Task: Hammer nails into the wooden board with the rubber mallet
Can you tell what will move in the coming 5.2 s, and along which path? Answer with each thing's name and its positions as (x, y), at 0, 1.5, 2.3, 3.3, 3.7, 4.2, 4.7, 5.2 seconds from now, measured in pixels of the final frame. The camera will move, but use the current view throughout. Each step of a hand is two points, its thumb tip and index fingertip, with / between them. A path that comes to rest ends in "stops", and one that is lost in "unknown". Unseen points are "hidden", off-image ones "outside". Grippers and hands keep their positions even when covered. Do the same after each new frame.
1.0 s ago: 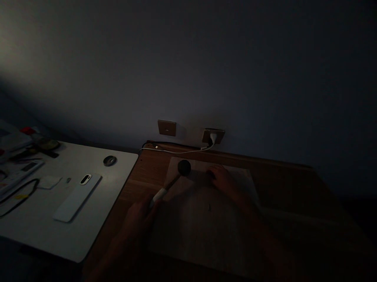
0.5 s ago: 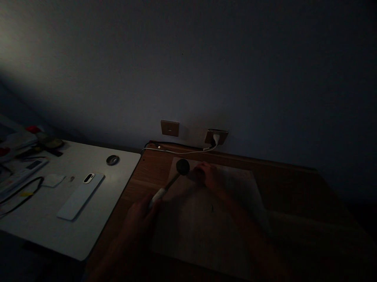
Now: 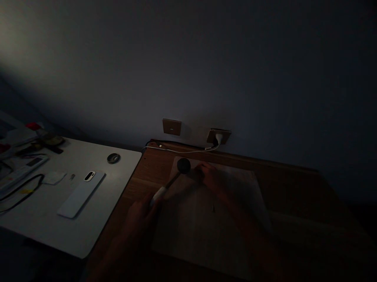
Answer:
rubber mallet: (171, 182) (179, 180) (174, 181) (189, 182) (187, 181) (180, 180) (177, 178) (177, 179)
left hand: (160, 199)/(158, 205) (169, 194)/(167, 201) (165, 197)/(165, 202) (176, 196)/(173, 199) (175, 196)/(173, 200) (171, 196)/(168, 201) stops
right hand: (197, 172)/(192, 173) (219, 181)/(214, 177) (203, 174)/(199, 173) (224, 178)/(218, 168) (221, 180)/(215, 173) (212, 170)/(208, 166) (210, 172)/(205, 170) (211, 175)/(206, 172)

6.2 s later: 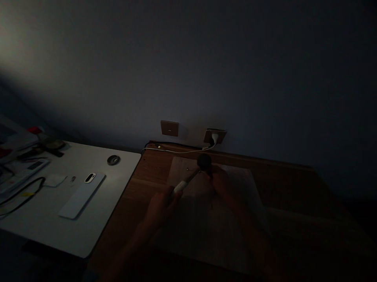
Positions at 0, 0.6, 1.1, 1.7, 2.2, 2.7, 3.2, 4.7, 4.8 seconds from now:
rubber mallet: (188, 179) (194, 180) (189, 182) (186, 181) (196, 180) (200, 182) (195, 182) (205, 182) (205, 182)
left hand: (178, 192)/(176, 197) (182, 194)/(179, 198) (178, 196)/(176, 199) (176, 195)/(175, 200) (186, 194)/(183, 198) (188, 196)/(184, 199) (184, 196)/(181, 201) (194, 193)/(190, 198) (193, 194)/(189, 198)
right hand: (205, 172)/(202, 171) (222, 180)/(217, 177) (220, 179)/(217, 176) (213, 174)/(206, 167) (214, 174)/(212, 169) (225, 184)/(222, 183) (225, 180)/(215, 176) (228, 179)/(224, 173) (229, 181)/(224, 177)

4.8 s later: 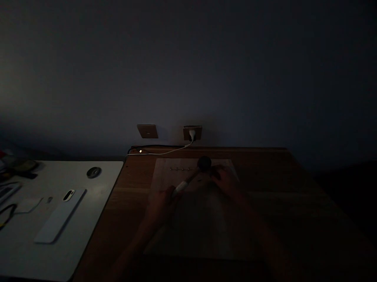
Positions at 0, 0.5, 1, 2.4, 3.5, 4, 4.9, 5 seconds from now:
rubber mallet: (189, 179) (185, 178) (186, 179) (197, 179) (192, 178) (193, 179) (206, 179) (206, 179)
left hand: (178, 193)/(176, 198) (177, 192)/(173, 200) (177, 194)/(175, 200) (187, 193)/(185, 197) (185, 190)/(180, 199) (185, 192)/(181, 200) (196, 192)/(193, 195) (196, 192)/(194, 194)
right hand: (213, 175)/(208, 172) (203, 184)/(196, 185) (214, 171)/(209, 168) (215, 185)/(208, 181) (224, 171)/(218, 167) (223, 174)/(216, 171) (229, 176)/(230, 168) (232, 179)/(233, 170)

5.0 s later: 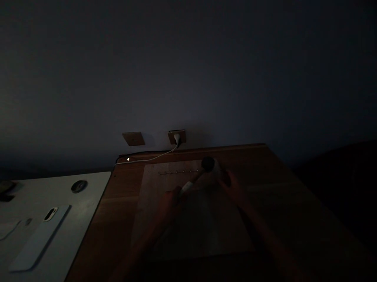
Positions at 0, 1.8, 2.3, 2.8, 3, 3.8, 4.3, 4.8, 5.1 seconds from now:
rubber mallet: (194, 180) (197, 208) stops
wooden board: (184, 207) (274, 193) (217, 201) (191, 207) stops
left hand: (184, 194)/(183, 197) (239, 225)/(262, 219) (170, 228)/(182, 214) unknown

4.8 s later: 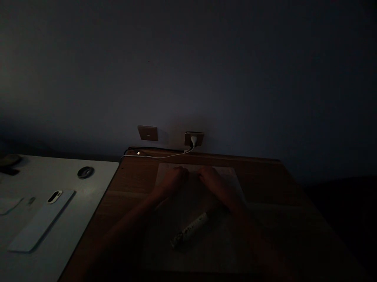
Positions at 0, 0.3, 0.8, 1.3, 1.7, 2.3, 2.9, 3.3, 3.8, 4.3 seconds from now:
rubber mallet: (205, 216) (205, 216) (205, 216) (205, 216) (205, 216) (205, 216) (205, 216) (205, 216) (205, 216) (217, 232)
wooden board: (197, 213) (197, 213) (197, 213) (197, 213) (197, 213) (199, 213) (157, 210) (145, 212) (194, 216) (197, 217)
bunch of small metal nails: hidden hidden (185, 180) (191, 184) (198, 185) (186, 193) stops
left hand: (184, 176)/(188, 179) (185, 173)/(185, 175) (184, 174)/(186, 179) (191, 175)/(196, 178) (194, 171)/(205, 181) (151, 212)/(153, 203) (104, 208)/(104, 207) (93, 206)/(93, 207) (145, 211)/(148, 206) (181, 195)/(182, 191)
right hand: (200, 176)/(197, 180) (196, 174)/(192, 179) (192, 174)/(186, 176) (194, 181)/(184, 178) (211, 182)/(205, 179) (251, 222)/(251, 216) (204, 219)/(205, 209) (192, 220)/(192, 211) (244, 219)/(248, 216) (213, 216)/(215, 216)

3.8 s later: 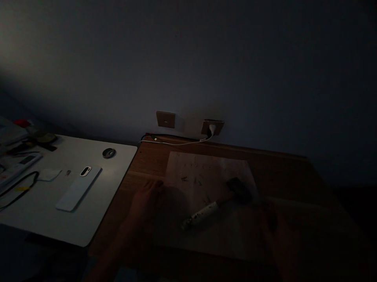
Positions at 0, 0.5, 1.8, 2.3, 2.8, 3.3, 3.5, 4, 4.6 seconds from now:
rubber mallet: (217, 204) (228, 218) (254, 206) (255, 204) (248, 195) (254, 203) (252, 205) stops
left hand: (162, 191)/(164, 187) (195, 181)/(197, 178) (233, 170)/(238, 169) (232, 171)/(237, 171) (234, 171)/(240, 161) (207, 179)/(207, 178) (212, 177)/(212, 177) (223, 169)/(228, 168) (221, 169)/(225, 168)
right hand: (260, 210)/(263, 209) (229, 203)/(229, 203) (255, 207)/(255, 196) (257, 203)/(254, 193) (250, 196)/(247, 186) (253, 202)/(250, 194) (251, 204)/(248, 195) (254, 205)/(251, 196) (253, 205)/(251, 197)

